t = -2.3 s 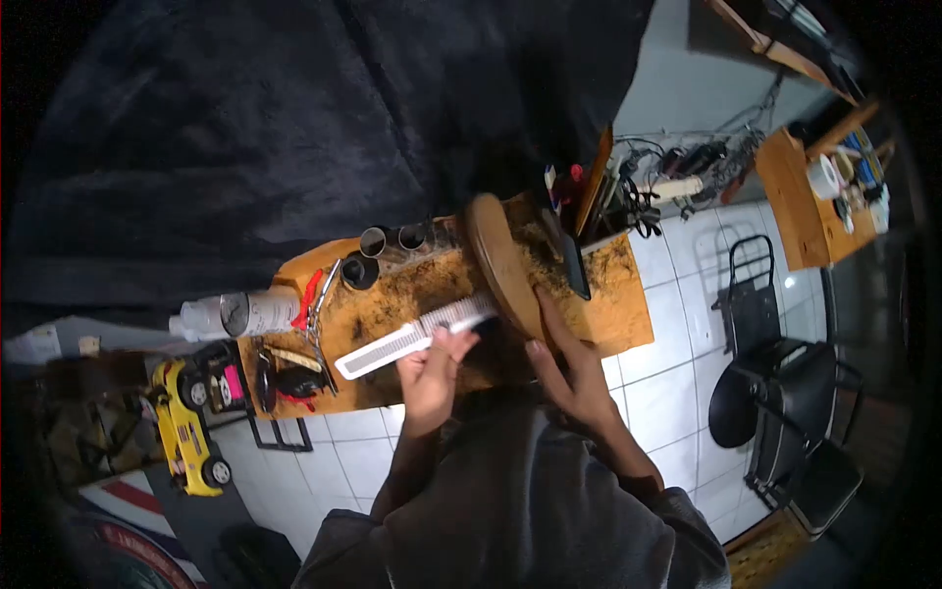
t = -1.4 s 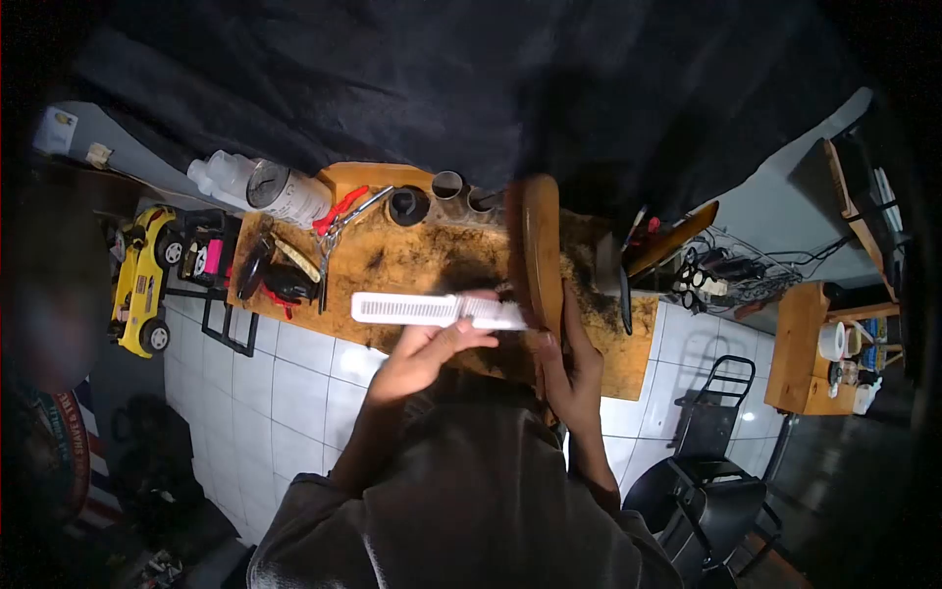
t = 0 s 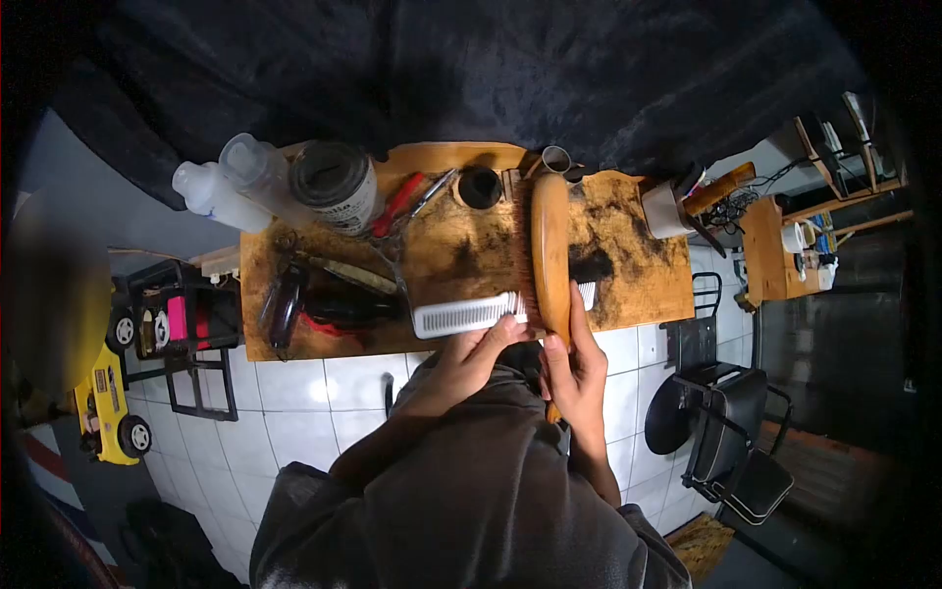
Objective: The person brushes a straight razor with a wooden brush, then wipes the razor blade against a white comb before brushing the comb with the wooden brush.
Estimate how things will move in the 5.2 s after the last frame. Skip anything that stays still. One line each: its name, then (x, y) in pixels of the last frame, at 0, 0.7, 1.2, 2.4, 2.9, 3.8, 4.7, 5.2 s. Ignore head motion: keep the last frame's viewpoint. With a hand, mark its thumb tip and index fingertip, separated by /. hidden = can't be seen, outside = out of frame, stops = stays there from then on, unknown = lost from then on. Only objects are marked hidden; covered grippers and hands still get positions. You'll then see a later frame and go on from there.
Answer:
white comb: (505, 309) (468, 274) (523, 277) (588, 283) (557, 270) (559, 286) (552, 282) (551, 285)
wooden brush: (551, 268) (515, 300) (560, 294) (635, 238) (620, 222) (637, 224) stops
left hand: (503, 318)/(521, 295) (457, 283)/(474, 262) (521, 292)/(534, 290) (606, 291)/(610, 281) (587, 266)/(587, 258) (601, 278)/(602, 268) (595, 274)/(600, 254) (595, 281)/(598, 268)
right hand: (549, 340)/(569, 292) (530, 372)/(544, 325) (577, 364)/(587, 317) (634, 297)/(645, 259) (626, 288)/(634, 243) (639, 283)/(646, 247) stops

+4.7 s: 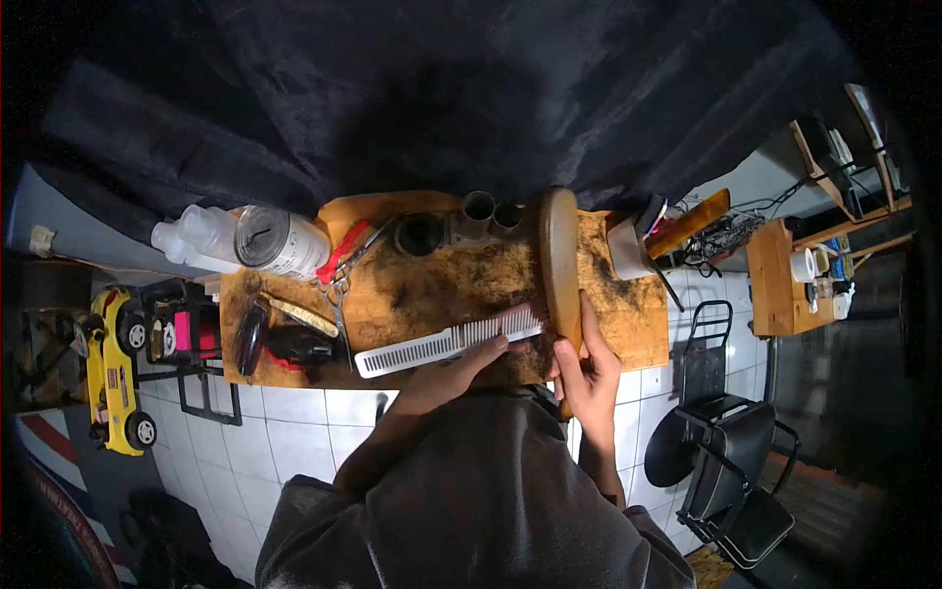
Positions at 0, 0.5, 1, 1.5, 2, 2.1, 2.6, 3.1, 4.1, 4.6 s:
white comb: (453, 342) (454, 344) (473, 347) (495, 340) (514, 330) (493, 308) (489, 316) (452, 290) (361, 322) (360, 357)
wooden brush: (561, 278) (568, 274) (576, 272) (561, 271) (551, 278) (530, 291) (543, 284) (499, 309) (427, 335) (427, 349)
left hand: (501, 335)/(516, 311) (501, 343)/(514, 326) (499, 334)/(517, 329) (506, 344)/(525, 321) (509, 348)/(526, 330) (494, 325)/(510, 312) (465, 320)/(492, 303) (423, 297)/(437, 270) (339, 338)/(340, 316) (336, 368)/(341, 351)
right hand: (558, 347)/(576, 299) (559, 343)/(581, 296) (566, 333)/(590, 289) (558, 339)/(576, 293) (551, 345)/(566, 297) (541, 362)/(553, 313) (547, 355)/(563, 306) (508, 368)/(526, 322) (447, 389)/(466, 356) (420, 396)/(432, 373)

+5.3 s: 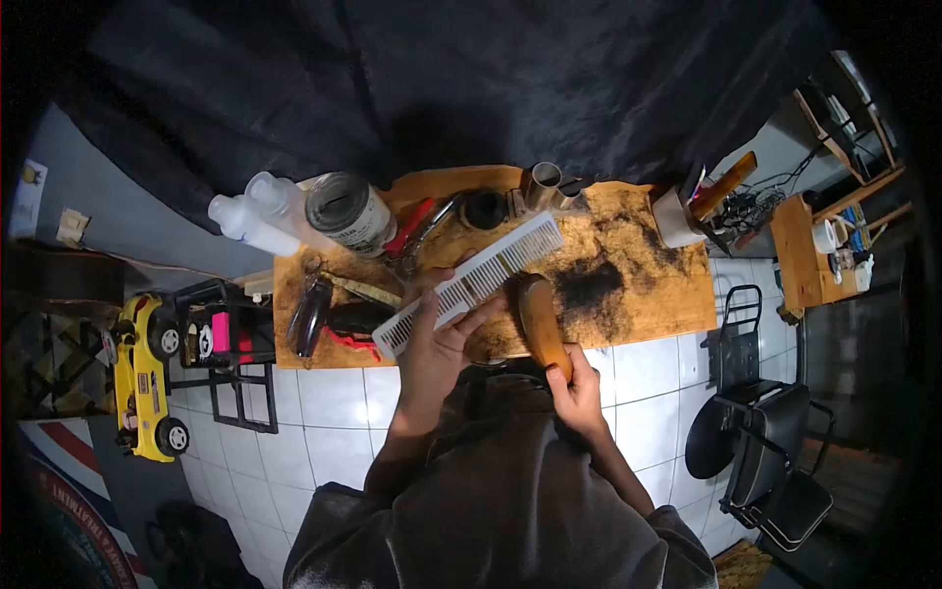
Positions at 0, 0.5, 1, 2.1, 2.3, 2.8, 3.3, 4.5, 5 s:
white comb: (468, 284) (522, 247) (573, 237) (565, 229) (582, 245) (585, 247) (585, 238) (592, 217) (585, 217)
wooden brush: (542, 327) (585, 291) (624, 277) (631, 257) (651, 219) (658, 219) (658, 218) (627, 259) (600, 268)
left hand: (424, 292)/(448, 277) (480, 255)/(481, 240) (542, 242)/(545, 224) (538, 229)/(545, 214) (561, 234)/(572, 223) (568, 238)/(576, 225) (565, 230)/(577, 217) (561, 213)/(572, 200) (559, 217)/(556, 204)
right hand: (550, 364)/(556, 349) (591, 325)/(594, 314) (631, 311)/(632, 305) (641, 293)/(639, 283) (654, 262)/(648, 256) (655, 263)/(649, 262) (653, 263)/(652, 257) (640, 292)/(637, 272) (621, 301)/(623, 283)

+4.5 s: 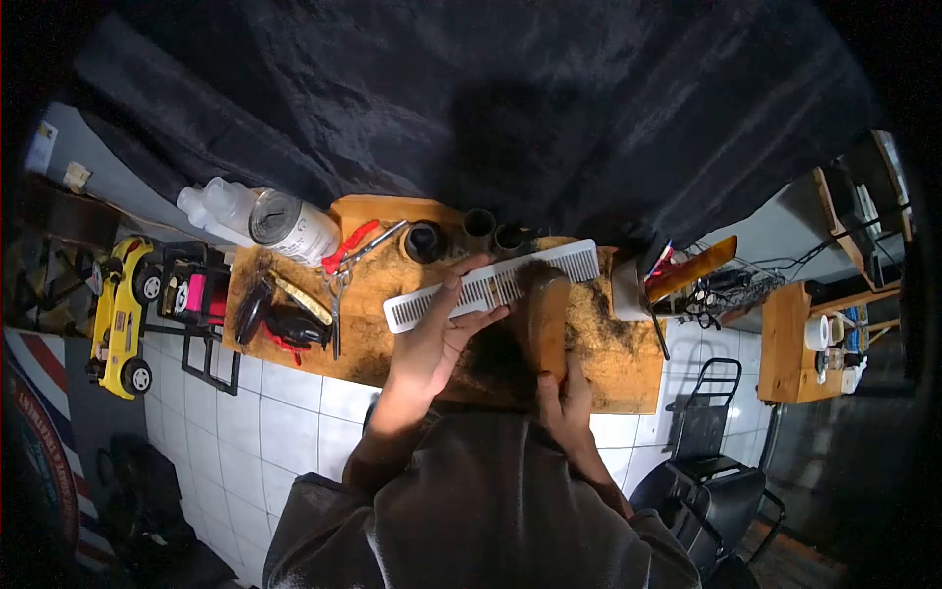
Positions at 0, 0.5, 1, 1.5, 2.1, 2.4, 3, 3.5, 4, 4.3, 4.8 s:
white comb: (490, 286) (477, 286) (467, 280) (478, 331) (469, 315) (451, 316) (456, 312) (453, 317) (472, 343) (490, 371) (542, 313)
wooden brush: (548, 330) (512, 333) (503, 337) (596, 292) (566, 299) (546, 303) (591, 293) (512, 333) (484, 362) (559, 285) (598, 340)
left hand: (450, 278)/(477, 262) (443, 283)/(451, 265) (432, 286)/(437, 266) (476, 318)/(495, 299) (423, 293)/(464, 248) (422, 293)/(455, 258) (403, 291)/(440, 275) (374, 282)/(420, 254) (456, 270)/(479, 257) (500, 301)/(517, 283) (520, 260)/(514, 223)
right hand: (548, 370)/(558, 345) (524, 374)/(537, 354) (518, 378)/(533, 357) (561, 350)/(558, 337) (558, 357)/(561, 340) (557, 350)/(562, 341) (584, 342)/(586, 337) (533, 381)/(550, 373) (512, 393)/(525, 369) (548, 345)/(567, 331) (560, 397)/(588, 369)

